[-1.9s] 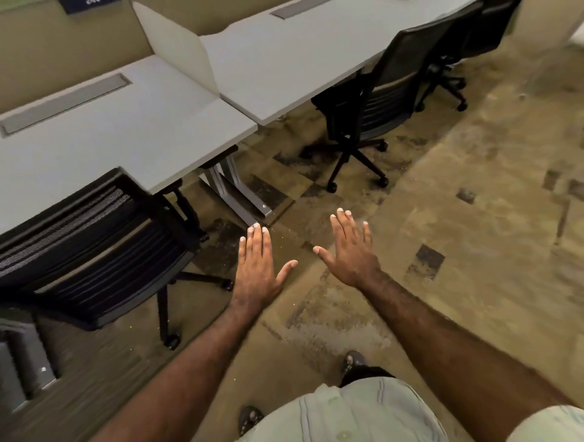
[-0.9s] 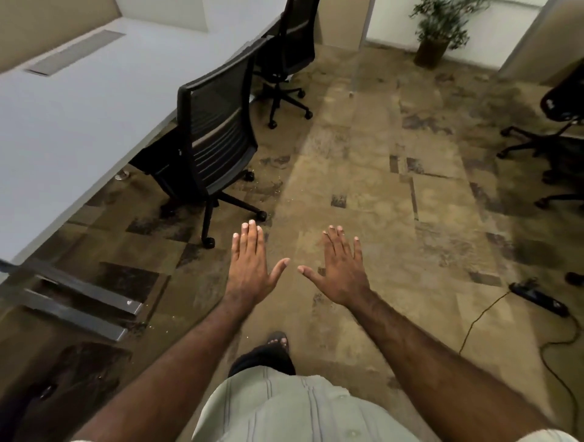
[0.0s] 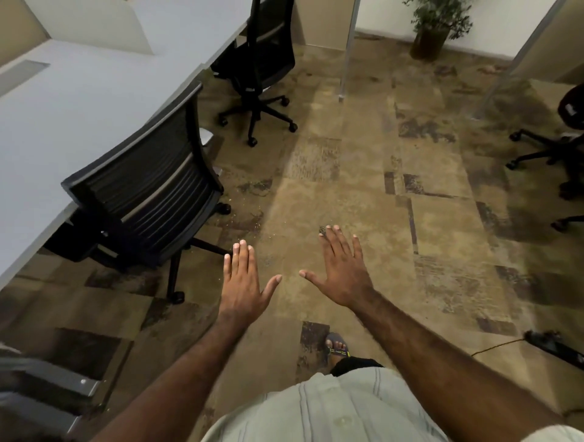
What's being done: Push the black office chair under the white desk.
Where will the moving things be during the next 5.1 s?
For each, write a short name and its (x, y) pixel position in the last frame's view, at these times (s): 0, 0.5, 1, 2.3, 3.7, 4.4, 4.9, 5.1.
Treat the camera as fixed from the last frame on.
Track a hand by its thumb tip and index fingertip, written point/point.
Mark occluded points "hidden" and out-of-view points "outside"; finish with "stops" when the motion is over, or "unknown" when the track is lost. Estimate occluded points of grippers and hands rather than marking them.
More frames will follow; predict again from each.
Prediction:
black mesh office chair: (151, 196) (151, 196) (151, 196) (172, 195) (182, 209) (147, 214) (126, 217) (123, 216)
left hand: (279, 275)/(248, 247) (306, 216)/(273, 200) (262, 166)/(232, 160) (150, 136)/(115, 156) (157, 158)/(128, 163) (119, 156)/(88, 167) (85, 155)/(50, 172) (80, 152)/(45, 170)
right hand: (302, 268)/(324, 233) (329, 205)/(340, 178) (269, 152)/(273, 130) (182, 104)/(169, 98) (193, 116)/(173, 104) (152, 125)/(133, 112) (130, 135)/(110, 117) (130, 136)/(108, 116)

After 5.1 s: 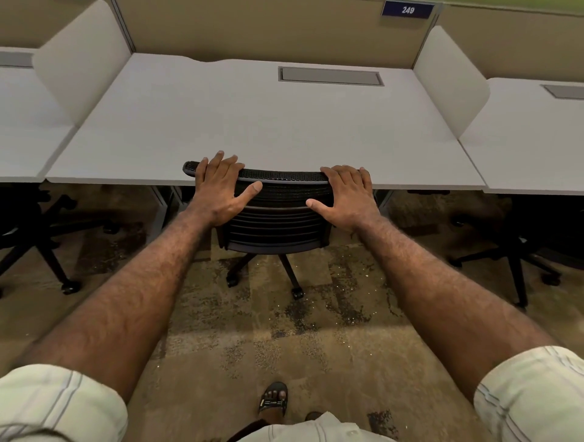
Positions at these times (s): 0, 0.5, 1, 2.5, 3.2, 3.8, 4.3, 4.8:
black mesh office chair: (275, 214) (268, 211) (292, 223) stops
left hand: (256, 183)/(240, 166) (256, 188)/(238, 165) (279, 210)/(256, 173) outside outside outside outside outside
right hand: (311, 199)/(325, 169) (305, 200)/(326, 163) (316, 229)/(343, 192) outside outside outside outside outside

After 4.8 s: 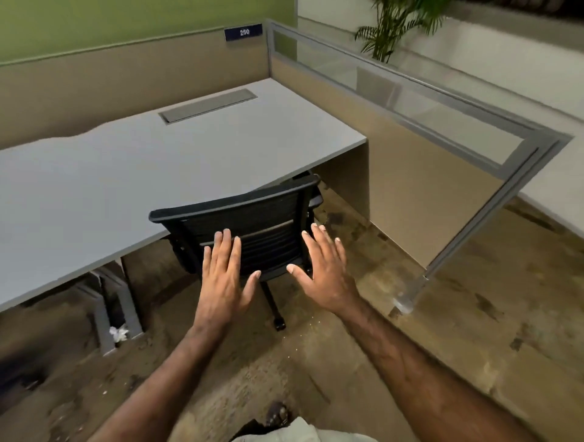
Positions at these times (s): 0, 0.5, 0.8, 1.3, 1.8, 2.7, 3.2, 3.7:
black mesh office chair: (255, 232) (253, 238) (251, 238) (257, 247) (258, 255) (247, 247) (235, 236) (233, 233)
left hand: (257, 271)/(234, 237) (220, 213)/(199, 196) (218, 209)/(201, 202) (243, 225)/(224, 218) (253, 245)/(229, 237) (217, 224)/(209, 212) (198, 206)/(191, 197) (203, 206)/(189, 192)
right hand: (293, 264)/(310, 231) (274, 208)/(289, 177) (284, 194)/(284, 174) (306, 197)/(298, 183) (310, 221)/(304, 197) (282, 194)/(279, 177) (261, 181)/(260, 167) (260, 179)/(260, 163)

